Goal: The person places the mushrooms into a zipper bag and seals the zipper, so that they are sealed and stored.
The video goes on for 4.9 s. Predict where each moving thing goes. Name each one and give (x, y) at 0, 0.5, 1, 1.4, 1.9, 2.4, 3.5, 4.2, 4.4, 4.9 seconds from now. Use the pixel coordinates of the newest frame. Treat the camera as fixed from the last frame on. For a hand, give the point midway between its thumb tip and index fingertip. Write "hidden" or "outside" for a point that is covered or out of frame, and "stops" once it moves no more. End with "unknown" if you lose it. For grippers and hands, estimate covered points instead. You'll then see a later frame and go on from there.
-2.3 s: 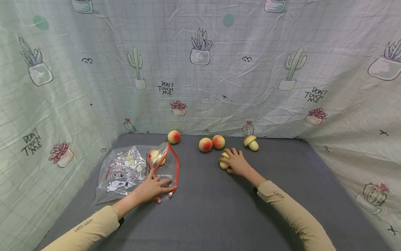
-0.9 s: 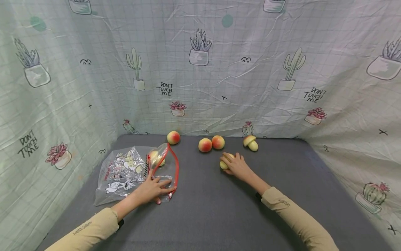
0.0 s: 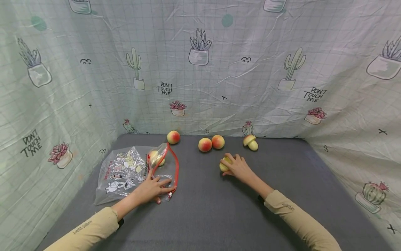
yellow toy mushroom with reddish cap: (226, 164) (224, 165) (221, 165) (217, 166) (213, 166) (210, 167) (201, 168) (195, 166) (193, 166) (187, 163)
right hand: (220, 168) (219, 170) (219, 170) (217, 170) (216, 171) (214, 171) (203, 169) (198, 169) (196, 168) (190, 165)

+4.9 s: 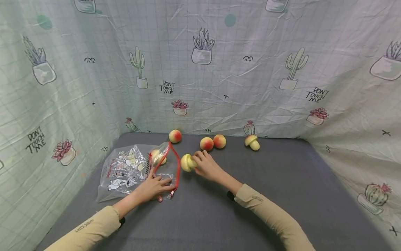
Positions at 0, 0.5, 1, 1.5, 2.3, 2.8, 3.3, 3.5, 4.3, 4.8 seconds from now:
yellow toy mushroom with reddish cap: (189, 162) (183, 162) (179, 165) (175, 165) (171, 164) (171, 165) (170, 165) (170, 165) (168, 163) (165, 162)
right hand: (191, 164) (186, 164) (181, 166) (178, 166) (173, 164) (176, 170) (176, 174) (176, 174) (174, 172) (171, 171)

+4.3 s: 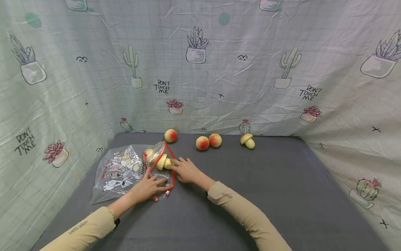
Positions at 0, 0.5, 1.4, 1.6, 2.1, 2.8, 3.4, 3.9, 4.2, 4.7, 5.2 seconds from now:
yellow toy mushroom with reddish cap: (164, 162) (161, 162) (157, 159) stops
yellow toy mushroom with reddish cap: (151, 155) (148, 155) (142, 155) (141, 155) (140, 154) (139, 155) stops
right hand: (170, 171) (167, 170) (163, 169) (163, 168) (164, 168) (164, 169) (163, 170) (164, 170) (165, 169) (172, 159) (174, 146)

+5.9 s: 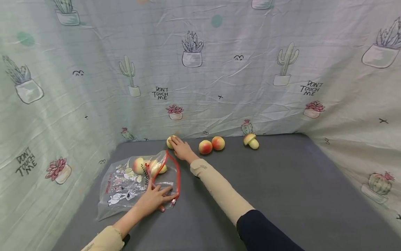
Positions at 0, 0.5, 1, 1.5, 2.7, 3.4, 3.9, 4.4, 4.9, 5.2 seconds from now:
yellow toy mushroom with reddish cap: (172, 142) (171, 142) (169, 144) (173, 144) (179, 145) (176, 153) (177, 153) (182, 155) (185, 161) (184, 163)
right hand: (169, 146) (169, 148) (170, 149) (169, 148) (175, 150) (176, 154) (177, 154) (183, 158) (187, 164) (188, 167)

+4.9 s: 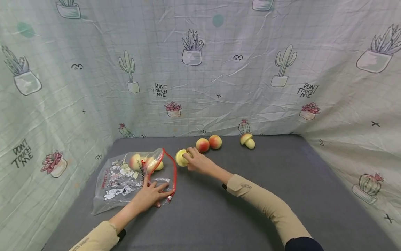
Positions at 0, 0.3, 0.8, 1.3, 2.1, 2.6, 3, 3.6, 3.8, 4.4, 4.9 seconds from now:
yellow toy mushroom with reddish cap: (183, 158) (182, 160) (175, 163) (170, 165) (168, 167) (167, 167) stops
right hand: (185, 162) (185, 164) (179, 167) (173, 169) (171, 169) (170, 168) (169, 168) (167, 174) stops

